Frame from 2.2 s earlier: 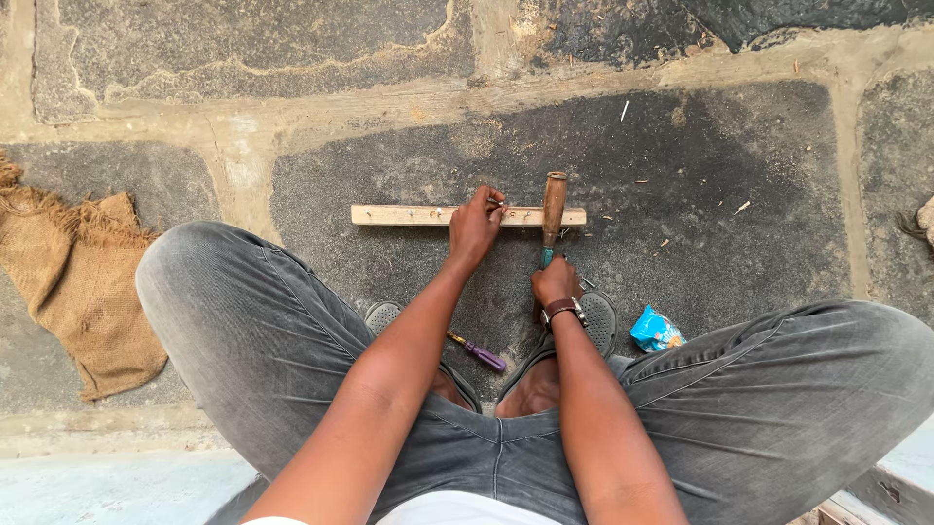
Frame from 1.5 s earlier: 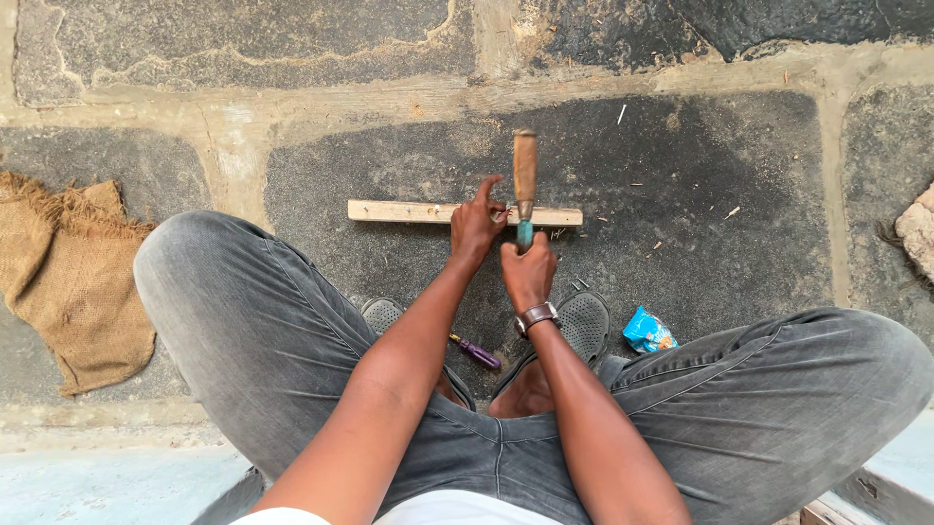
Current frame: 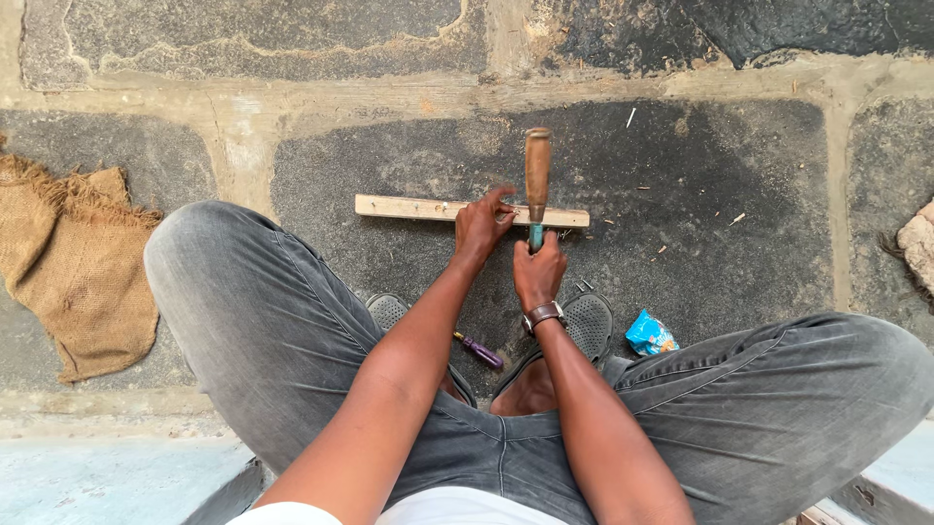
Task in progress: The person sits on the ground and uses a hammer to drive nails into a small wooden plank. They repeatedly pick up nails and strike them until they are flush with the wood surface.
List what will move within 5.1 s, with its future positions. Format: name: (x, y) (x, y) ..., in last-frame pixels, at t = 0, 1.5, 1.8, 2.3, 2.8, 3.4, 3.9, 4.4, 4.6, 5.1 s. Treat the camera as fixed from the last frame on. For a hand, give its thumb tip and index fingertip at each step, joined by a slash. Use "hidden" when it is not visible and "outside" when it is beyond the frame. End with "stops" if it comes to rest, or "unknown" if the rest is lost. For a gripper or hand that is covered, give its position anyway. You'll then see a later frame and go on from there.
wooden-handled chisel with teal band: (537, 223) (532, 246) (544, 226) (533, 232) (533, 233) (553, 211) (602, 231) (591, 204) (579, 208) (564, 212)
left hand: (515, 216)/(515, 190) (511, 213)/(514, 204) stops
right hand: (529, 245)/(532, 250) (520, 263)/(528, 263) (532, 246)/(535, 250) (525, 248)/(525, 256) (526, 256)/(527, 261) (577, 195)/(535, 222) (593, 180)/(582, 181) (564, 193)/(565, 191) (557, 200)/(556, 197) (547, 200)/(552, 197)

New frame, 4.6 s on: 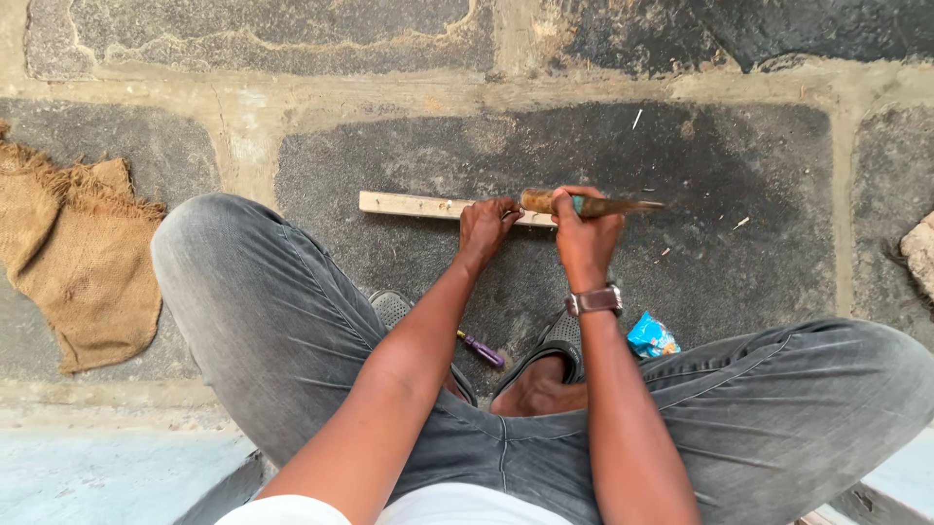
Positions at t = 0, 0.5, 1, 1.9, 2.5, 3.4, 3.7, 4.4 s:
wooden-handled chisel with teal band: (581, 206) (565, 209) (571, 208) (609, 187) (584, 210) (558, 212) stops
left hand: (521, 213)/(515, 207) (515, 212)/(516, 208) (517, 211)/(514, 207) (521, 217)/(512, 175) (518, 219)/(514, 187) (512, 213)/(512, 205) stops
right hand: (559, 197)/(557, 195) (549, 197)/(554, 194) (552, 197)/(554, 194) (590, 167)/(589, 168) (561, 208)/(560, 204) (544, 203)/(543, 199) (543, 203)/(538, 202) (540, 209)/(533, 205)

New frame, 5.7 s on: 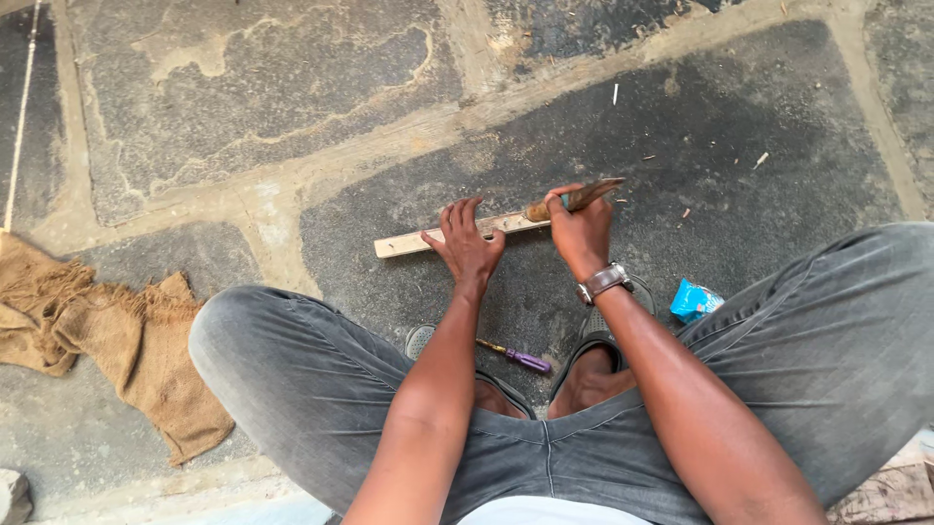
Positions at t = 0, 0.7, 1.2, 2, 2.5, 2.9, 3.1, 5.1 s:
wooden-handled chisel with teal band: (571, 201) (567, 207) (563, 212) (553, 218) (569, 210) (555, 213) (551, 215) (513, 318)
left hand: (498, 233)/(479, 203) (523, 220)/(521, 215) (522, 220)/(519, 214) (515, 222)/(514, 218) (522, 220)/(517, 213) (514, 218)/(511, 219) (513, 221)/(513, 217) (532, 288)/(527, 304)
right hand: (549, 196)/(551, 194) (550, 196)/(553, 193) (547, 206)/(546, 202) (534, 211)/(535, 206) (550, 202)/(549, 202) (539, 210)/(539, 208) (534, 210)/(535, 209) unknown

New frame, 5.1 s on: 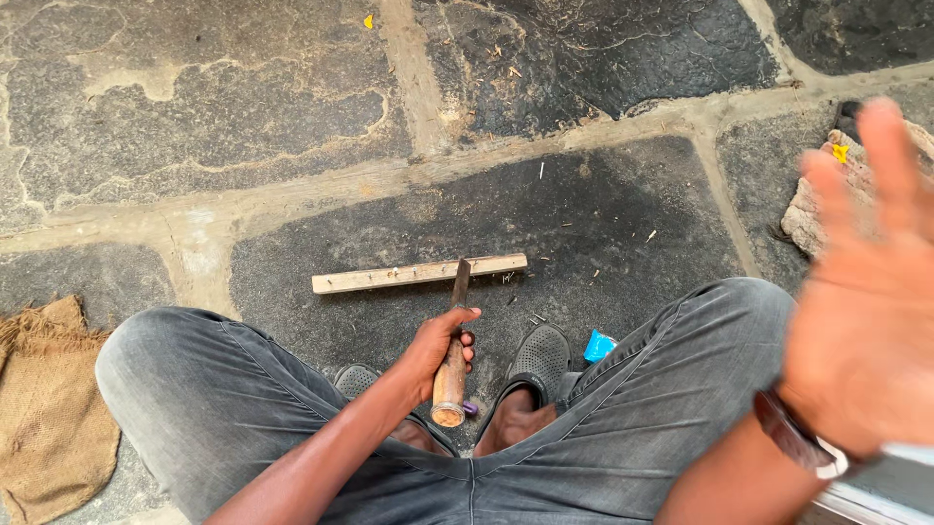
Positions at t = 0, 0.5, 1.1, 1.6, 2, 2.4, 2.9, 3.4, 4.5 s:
wooden-handled chisel with teal band: (455, 338) (462, 317) (485, 303) (480, 302) (482, 313) (484, 317) (487, 320) (481, 309) (591, 250)
left hand: (474, 311)/(467, 327) (464, 315)/(472, 283) (483, 305)/(469, 270) (491, 318)/(473, 298) (490, 326)/(474, 309) (489, 332)/(476, 311) (495, 334)/(481, 314) (492, 326)/(476, 311) (388, 224)/(397, 224)

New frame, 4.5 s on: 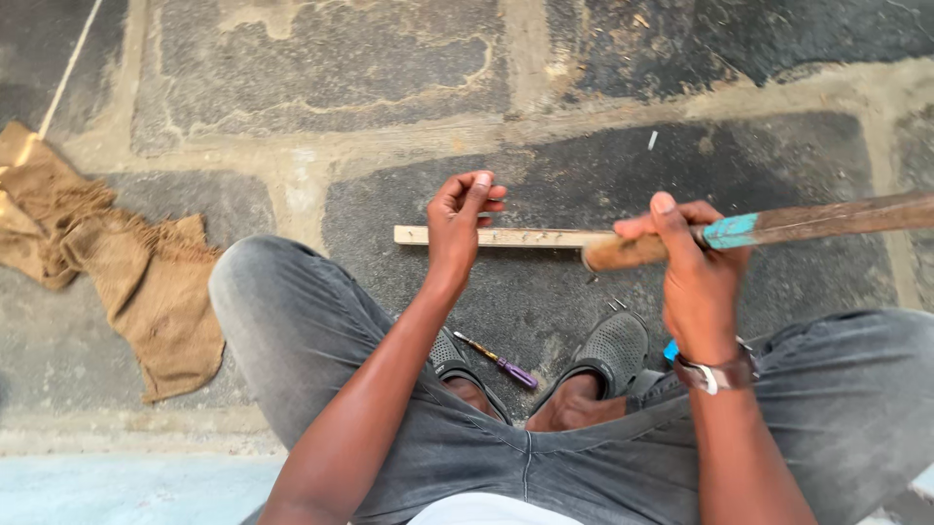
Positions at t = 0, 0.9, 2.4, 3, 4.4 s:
wooden-handled chisel with teal band: (730, 233) (613, 230) (714, 201) (706, 200) (608, 222)
small wooden plank: (506, 238) (506, 238) (520, 240) (525, 235) (508, 266)
left hand: (484, 176)/(493, 177) (548, 243)/(546, 211) (519, 250)/(523, 220) (498, 242)/(500, 235) (537, 183)/(538, 159)
right hand: (660, 201)/(653, 219) (576, 233)/(584, 234) (659, 188)/(666, 189) (652, 189)/(657, 189) (580, 229)/(587, 229)

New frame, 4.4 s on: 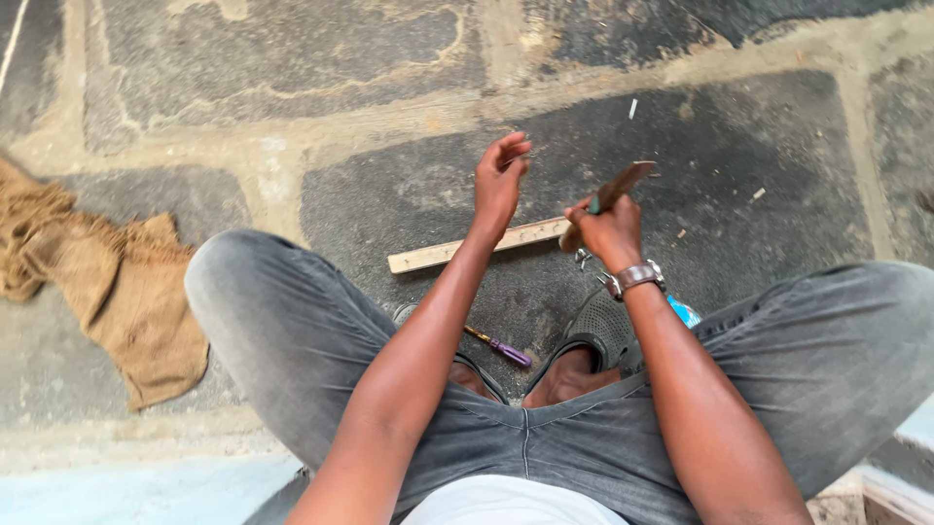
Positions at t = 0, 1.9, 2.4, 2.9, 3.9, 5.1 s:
wooden-handled chisel with teal band: (598, 203) (560, 265) (570, 262) (564, 268) (548, 295) (512, 260)
left hand: (523, 165)/(523, 139) (603, 289)/(605, 300) (597, 297)/(600, 301) (585, 311)/(587, 317) (587, 318)/(587, 321) (523, 253)/(533, 258)

